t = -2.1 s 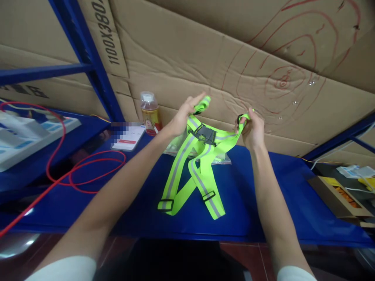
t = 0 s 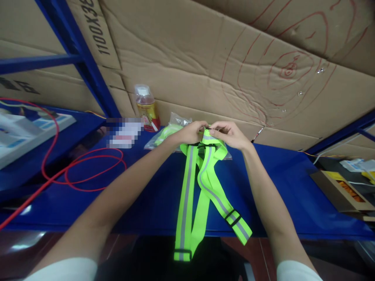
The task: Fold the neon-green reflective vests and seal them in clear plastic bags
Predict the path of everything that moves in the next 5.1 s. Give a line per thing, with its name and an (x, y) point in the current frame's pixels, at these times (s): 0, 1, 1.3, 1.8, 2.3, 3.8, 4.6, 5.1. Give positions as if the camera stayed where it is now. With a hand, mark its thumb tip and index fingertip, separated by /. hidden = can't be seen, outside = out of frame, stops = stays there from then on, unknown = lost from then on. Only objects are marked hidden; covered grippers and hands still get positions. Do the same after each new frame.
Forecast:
neon-green reflective strap vest: (204, 168) (203, 173) (203, 169) (228, 126) (216, 154) (184, 210) (191, 209) (188, 191)
left hand: (208, 139)/(208, 135) (200, 146)/(193, 144) (200, 139)/(196, 136) (218, 146)/(225, 129) (228, 160)/(228, 162) (205, 177)/(204, 157) (183, 194)/(189, 195) (183, 174)/(195, 165)
right hand: (207, 136)/(210, 136) (206, 146)/(213, 141) (208, 146)/(219, 143) (248, 122)/(246, 112) (242, 125)/(237, 113) (211, 185)/(214, 165) (214, 191)/(214, 185) (206, 181)/(206, 173)

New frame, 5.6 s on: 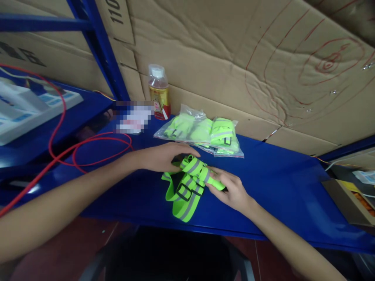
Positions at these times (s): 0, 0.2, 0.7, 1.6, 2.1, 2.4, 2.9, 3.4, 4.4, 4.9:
neon-green reflective strap vest: (191, 183) (195, 173) (201, 170) (197, 180) (197, 176) (200, 171) (203, 172) (204, 173) (205, 177) (205, 176)
left hand: (183, 166)/(200, 158) (176, 193)/(182, 172) (182, 181)/(169, 180) (194, 179)/(195, 159) (181, 185)/(184, 172) (185, 175)/(200, 166) (197, 175)/(204, 163) (182, 203)/(199, 189) (203, 176)/(203, 174) (203, 160)/(202, 161)
right hand: (209, 186)/(208, 179) (216, 174)/(222, 174) (222, 171)/(228, 170) (210, 186)/(218, 157) (216, 184)/(200, 180) (205, 194)/(206, 173) (207, 182)/(208, 163) (215, 173)/(213, 155) (205, 191)/(205, 170) (214, 181)/(201, 177)

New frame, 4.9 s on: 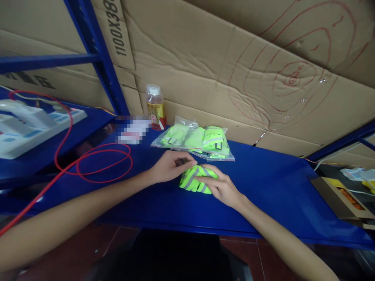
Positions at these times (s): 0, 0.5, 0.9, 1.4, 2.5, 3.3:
neon-green reflective strap vest: (198, 179) (203, 176) (202, 180) (214, 184) (225, 187) (217, 183)
empty clear plastic bag: (185, 131) (190, 138) (195, 143) (197, 151) (199, 158) (198, 148)
right hand: (207, 183)/(194, 180) (213, 176)/(202, 174) (214, 179)/(201, 180) (222, 179)/(212, 181) (227, 179)/(219, 181) (224, 175)/(215, 175)

